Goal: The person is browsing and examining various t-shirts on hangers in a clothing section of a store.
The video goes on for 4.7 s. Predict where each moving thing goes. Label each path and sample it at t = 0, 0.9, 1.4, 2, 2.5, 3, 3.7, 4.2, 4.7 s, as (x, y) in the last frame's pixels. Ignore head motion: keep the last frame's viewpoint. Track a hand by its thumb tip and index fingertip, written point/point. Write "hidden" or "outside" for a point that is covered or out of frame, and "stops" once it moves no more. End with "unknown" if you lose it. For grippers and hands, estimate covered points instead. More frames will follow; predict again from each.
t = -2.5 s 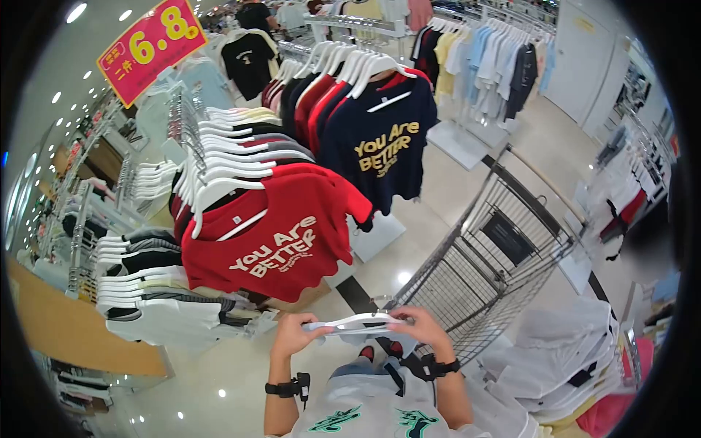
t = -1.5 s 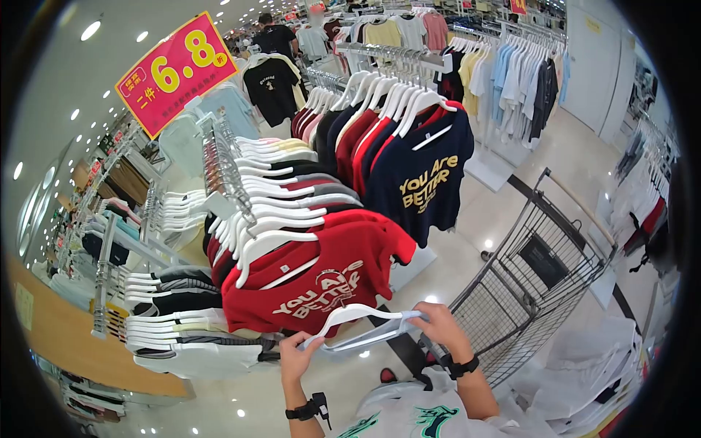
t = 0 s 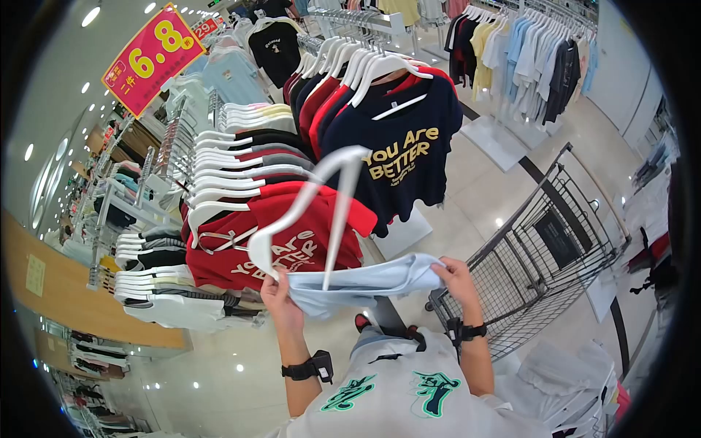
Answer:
light blue t-shirt: (367, 285) (382, 285) (388, 284) (385, 312) (393, 309) (383, 310) (393, 317) (390, 310) (390, 302)
white plastic hanger: (307, 214) (365, 237) (387, 250) (411, 283) (419, 285) (409, 277) (435, 294) (391, 294) (389, 280)
left hand: (285, 271)/(286, 267) (322, 265)/(322, 258) (352, 275)/(351, 266) (378, 293)/(377, 280) (383, 296)/(379, 285) (373, 292)/(368, 283) (391, 304)/(389, 292) (352, 304)/(350, 296) (351, 294)/(348, 285)
right hand: (432, 264)/(430, 268) (446, 265)/(444, 269) (444, 266)/(448, 261) (399, 277)/(402, 269) (420, 270)/(422, 267) (449, 260)/(458, 258) (408, 297)/(410, 291) (454, 275)/(451, 267) (453, 275)/(449, 263)

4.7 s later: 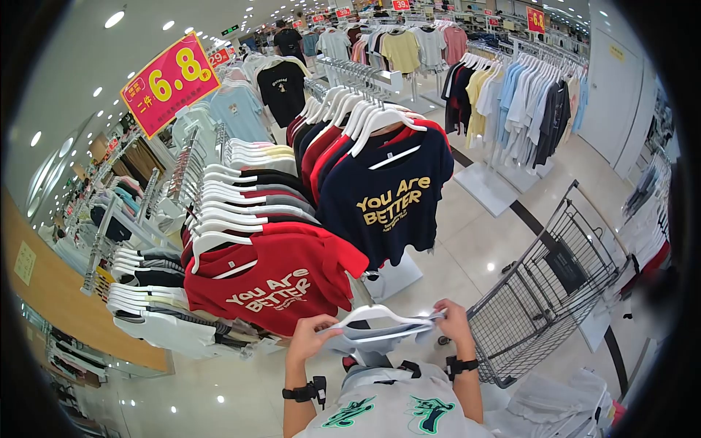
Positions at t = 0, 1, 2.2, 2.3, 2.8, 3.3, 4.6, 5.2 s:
light blue t-shirt: (378, 338) (379, 342) (374, 334) (376, 334) (411, 299) (401, 216) (413, 197) (422, 194)
white plastic hanger: (378, 319) (377, 319) (376, 314) (381, 315) (411, 231) (396, 131) (405, 124) (404, 125)
metal shopping cart: (544, 287) (544, 287) (544, 287) (544, 287) (544, 287) (544, 287) (547, 286) (555, 274)
left hand: (341, 329)/(339, 321) (341, 331)/(339, 322) (346, 324)/(343, 317) (352, 324)/(350, 318) (376, 249)/(371, 249) (364, 150)/(355, 156) (407, 102)/(394, 99) (404, 101)/(393, 110)
right hand: (440, 315)/(436, 304) (437, 318)/(430, 314) (407, 319)/(409, 312) (405, 317)/(409, 315) (438, 229)/(442, 227) (420, 127)/(422, 127) (494, 349)/(489, 361) (501, 333)/(497, 343)

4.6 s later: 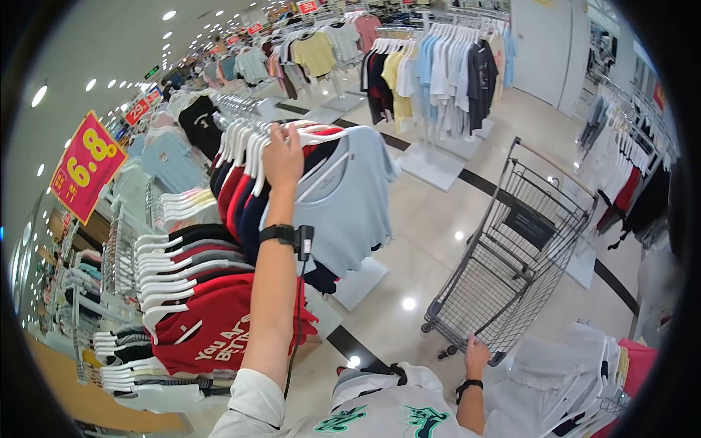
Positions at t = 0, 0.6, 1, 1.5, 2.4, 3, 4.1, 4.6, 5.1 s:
light blue t-shirt: (334, 214) (348, 205) (351, 188) (366, 159) (372, 178) (354, 205) stops
white plastic hanger: (301, 145) (303, 144) (301, 146) (306, 156) (292, 165) (291, 173) (291, 173) hidden hidden
metal shopping cart: (509, 257) (516, 243) (521, 220) (523, 195) (533, 158) (538, 143) (546, 111) (550, 103) (551, 101)
dark gray printed t-shirt: (481, 82) (481, 82) (481, 82) (481, 82) (481, 82) (481, 82) (481, 82) (486, 69) (483, 69)
left hand: (293, 123)/(281, 123) (291, 123)/(285, 134) (289, 126)/(286, 137) (279, 136)/(281, 144) (295, 151)/(265, 157) (418, 284)/(410, 290) (482, 86)/(478, 86) (483, 51)/(477, 43) (471, 46)/(470, 47)
right hand: (471, 333)/(470, 345) (476, 314)/(475, 324) (486, 290)/(488, 300) (500, 260)/(501, 271) (523, 211)/(525, 220) (535, 188)/(539, 197) (545, 144)/(549, 152) (547, 134)/(551, 142) (551, 129)/(553, 136)

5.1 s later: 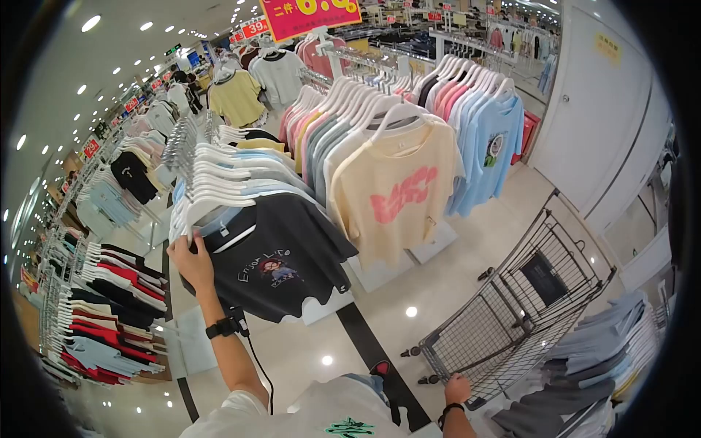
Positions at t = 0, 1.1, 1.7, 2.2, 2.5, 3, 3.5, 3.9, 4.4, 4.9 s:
metal shopping cart: (517, 307) (543, 286) (532, 291) (526, 298) (526, 295) (530, 289) (536, 286) stops
dark gray printed t-shirt: (274, 257) (287, 249) (288, 239) (290, 235) (285, 238) (312, 287) (317, 320) (362, 317) (392, 320) (421, 330)
white plastic hanger: (210, 210) (213, 206) (211, 207) (219, 202) (211, 203) (260, 280) (310, 282) (360, 294) (387, 293) (433, 301)
left hand: (199, 232)/(193, 236) (205, 243)/(200, 250) (209, 239)/(208, 250) (215, 235)/(216, 247) (203, 235)/(203, 249) (244, 302)/(239, 321) (281, 300)/(272, 307) (342, 309)/(327, 308) (355, 312)/(344, 304) (420, 315)/(404, 318)
right hand: (456, 371)/(454, 380) (492, 342)/(488, 351) (478, 353)/(471, 365) (466, 357)/(470, 357) (468, 349)/(468, 356) (470, 351)/(473, 349) (389, 261)/(392, 247) (383, 302)/(392, 300) (424, 296)/(430, 292) (458, 299)/(463, 297)

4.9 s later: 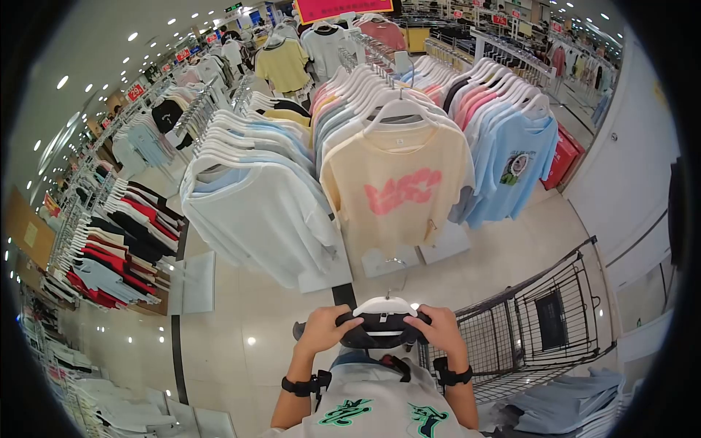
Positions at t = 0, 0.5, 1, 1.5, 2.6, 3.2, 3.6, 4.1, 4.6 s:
dark gray printed t-shirt: (378, 331) (362, 322) (352, 316) (362, 316) (357, 321) (353, 314) (354, 312) (339, 322) (350, 323)
white plastic hanger: (384, 308) (349, 292) (349, 287) (355, 280) (338, 290) (336, 282) (337, 280) (369, 281) (385, 306)
left hand: (363, 317)/(350, 314) (320, 304)/(312, 308) (334, 289)/(329, 281) (312, 298)/(309, 297) (297, 303)/(296, 305) (294, 299)/(293, 300) (289, 294)/(288, 297) (321, 299)/(319, 297) (352, 307)/(351, 300)
right hand: (409, 315)/(420, 315) (411, 303)/(415, 299) (400, 305)/(407, 303) (413, 297)/(421, 303) (416, 305)/(421, 309) (428, 283)/(422, 293) (427, 284)/(421, 291) (403, 306)/(404, 299) (393, 309)/(397, 306)

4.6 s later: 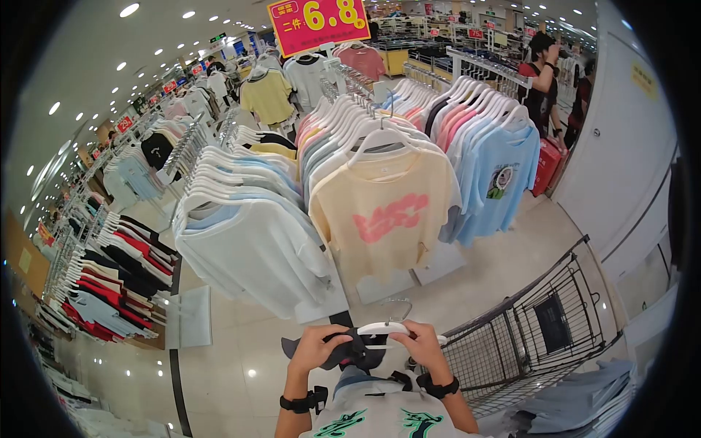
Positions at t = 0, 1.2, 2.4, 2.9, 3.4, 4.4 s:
dark gray printed t-shirt: (348, 350) (325, 342) (352, 350) (349, 350) (356, 349) (358, 348)
white plastic hanger: (381, 331) (440, 306) (411, 333) (414, 328) (411, 330) (402, 333)
left hand: (349, 334)/(348, 328) (305, 318)/(306, 321) (331, 336)/(334, 330) (325, 335)/(328, 331) (333, 336)/(335, 331) (342, 337)/(344, 333)
right hand: (390, 333)/(394, 329) (480, 300)/(473, 302) (439, 324)/(439, 321) (450, 317)/(448, 316) (443, 323)/(442, 319) (425, 326)/(424, 324)

